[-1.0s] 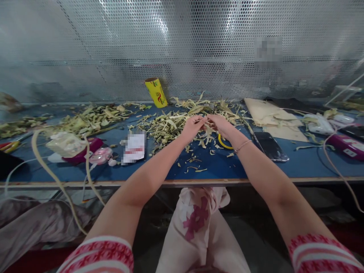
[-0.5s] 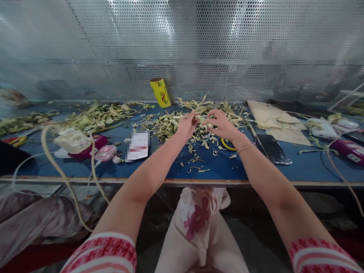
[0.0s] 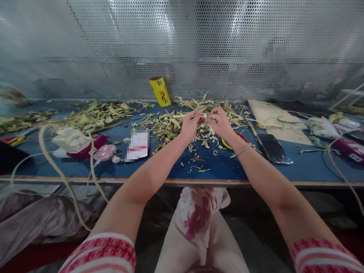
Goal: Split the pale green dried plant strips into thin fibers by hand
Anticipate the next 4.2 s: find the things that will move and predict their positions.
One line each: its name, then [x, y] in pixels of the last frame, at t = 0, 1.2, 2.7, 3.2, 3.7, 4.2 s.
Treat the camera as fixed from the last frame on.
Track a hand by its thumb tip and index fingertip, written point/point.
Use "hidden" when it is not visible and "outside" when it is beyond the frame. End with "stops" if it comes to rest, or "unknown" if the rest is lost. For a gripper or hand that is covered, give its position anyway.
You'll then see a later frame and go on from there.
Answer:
pale green dried plant strip: [200, 113] [208, 114] [203, 115] [204, 115] [205, 115] [208, 114]
left hand: [204, 108]/[202, 115] [208, 115]/[208, 115] [208, 112]/[209, 113] [207, 111]/[211, 114] [209, 112]/[211, 113] [204, 113]/[204, 114]
right hand: [205, 118]/[205, 123] [209, 113]/[209, 113] [210, 116]/[206, 118] [207, 112]/[212, 119] [206, 113]/[211, 118] [209, 113]/[211, 116]

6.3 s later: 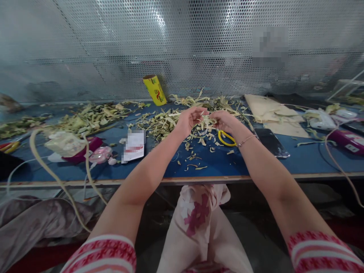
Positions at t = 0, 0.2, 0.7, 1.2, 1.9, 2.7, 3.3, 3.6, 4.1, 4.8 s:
left hand: [200, 108]/[206, 110] [208, 114]/[207, 112] [204, 111]/[201, 111] [205, 112]/[202, 111] [203, 111]/[201, 111] [203, 109]/[200, 110] [206, 111]/[202, 111] [207, 111]/[203, 111] [203, 112]/[201, 111] [203, 110]/[200, 111]

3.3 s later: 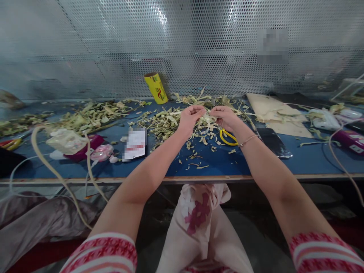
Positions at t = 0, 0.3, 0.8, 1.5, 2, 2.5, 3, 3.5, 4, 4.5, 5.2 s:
pale green dried plant strip: [208, 112] [208, 112] [207, 112] [206, 112] [208, 111] [209, 111] [209, 110] [208, 111] [205, 116] [200, 107] [200, 110]
left hand: [207, 109]/[204, 109] [208, 109]/[204, 109] [205, 111]/[203, 109] [205, 108]/[201, 109] [208, 112]/[204, 109] [208, 112]/[206, 111] [208, 114]/[208, 110] [211, 119]/[209, 107] [214, 121]/[202, 104] [202, 103]/[204, 112] [197, 102]/[197, 112]
right hand: [206, 113]/[211, 114] [206, 113]/[211, 114] [206, 113]/[211, 115] [206, 114]/[211, 115] [207, 111]/[212, 112] [207, 111]/[211, 113] [208, 105]/[213, 110] [210, 104]/[214, 109] [214, 102]/[216, 105] [206, 109]/[208, 112] [203, 113]/[206, 109]

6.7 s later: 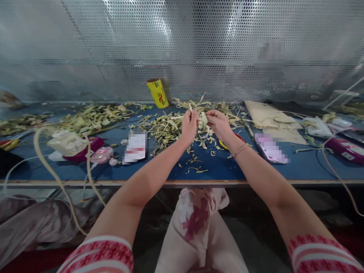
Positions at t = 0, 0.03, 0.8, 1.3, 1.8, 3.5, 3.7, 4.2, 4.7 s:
right hand: [206, 116]/[207, 114] [205, 117]/[207, 115] [205, 110]/[209, 121] [210, 106]/[214, 118] [209, 107]/[211, 117] [207, 114]/[206, 117] [206, 116]/[205, 119] [207, 121]/[204, 125] [203, 118]/[203, 121]

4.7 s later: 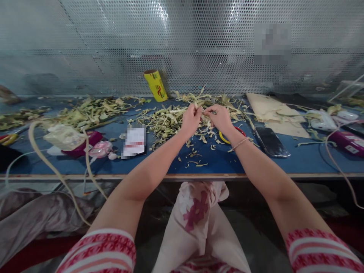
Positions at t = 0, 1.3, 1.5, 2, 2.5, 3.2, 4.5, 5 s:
pale green dried plant strip: [201, 110] [205, 110] [205, 109] [212, 109] [211, 108] [215, 108] [214, 107] [213, 105]
left hand: [203, 107]/[199, 112] [203, 105]/[203, 117] [199, 102]/[202, 112] [213, 111]/[209, 121] [205, 106]/[206, 116] [217, 112]/[206, 123] [202, 106]/[204, 112] [196, 101]/[200, 109]
right hand: [203, 111]/[203, 114] [205, 106]/[207, 109] [205, 104]/[209, 108] [213, 100]/[215, 106] [212, 103]/[211, 106] [218, 98]/[219, 104] unknown

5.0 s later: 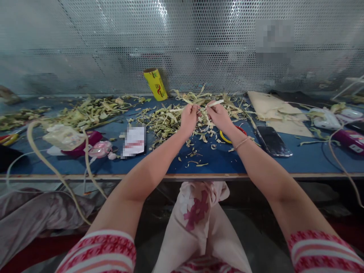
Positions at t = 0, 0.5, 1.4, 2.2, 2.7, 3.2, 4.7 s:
left hand: [196, 100]/[200, 108] [196, 100]/[200, 106] [195, 98]/[198, 104] [195, 98]/[199, 104] [206, 105]/[206, 109] [207, 112]/[204, 112] [211, 115]/[207, 116]
right hand: [205, 105]/[207, 111] [204, 104]/[205, 110] [204, 104]/[207, 107] [206, 107]/[209, 109] [208, 108]/[215, 110] stops

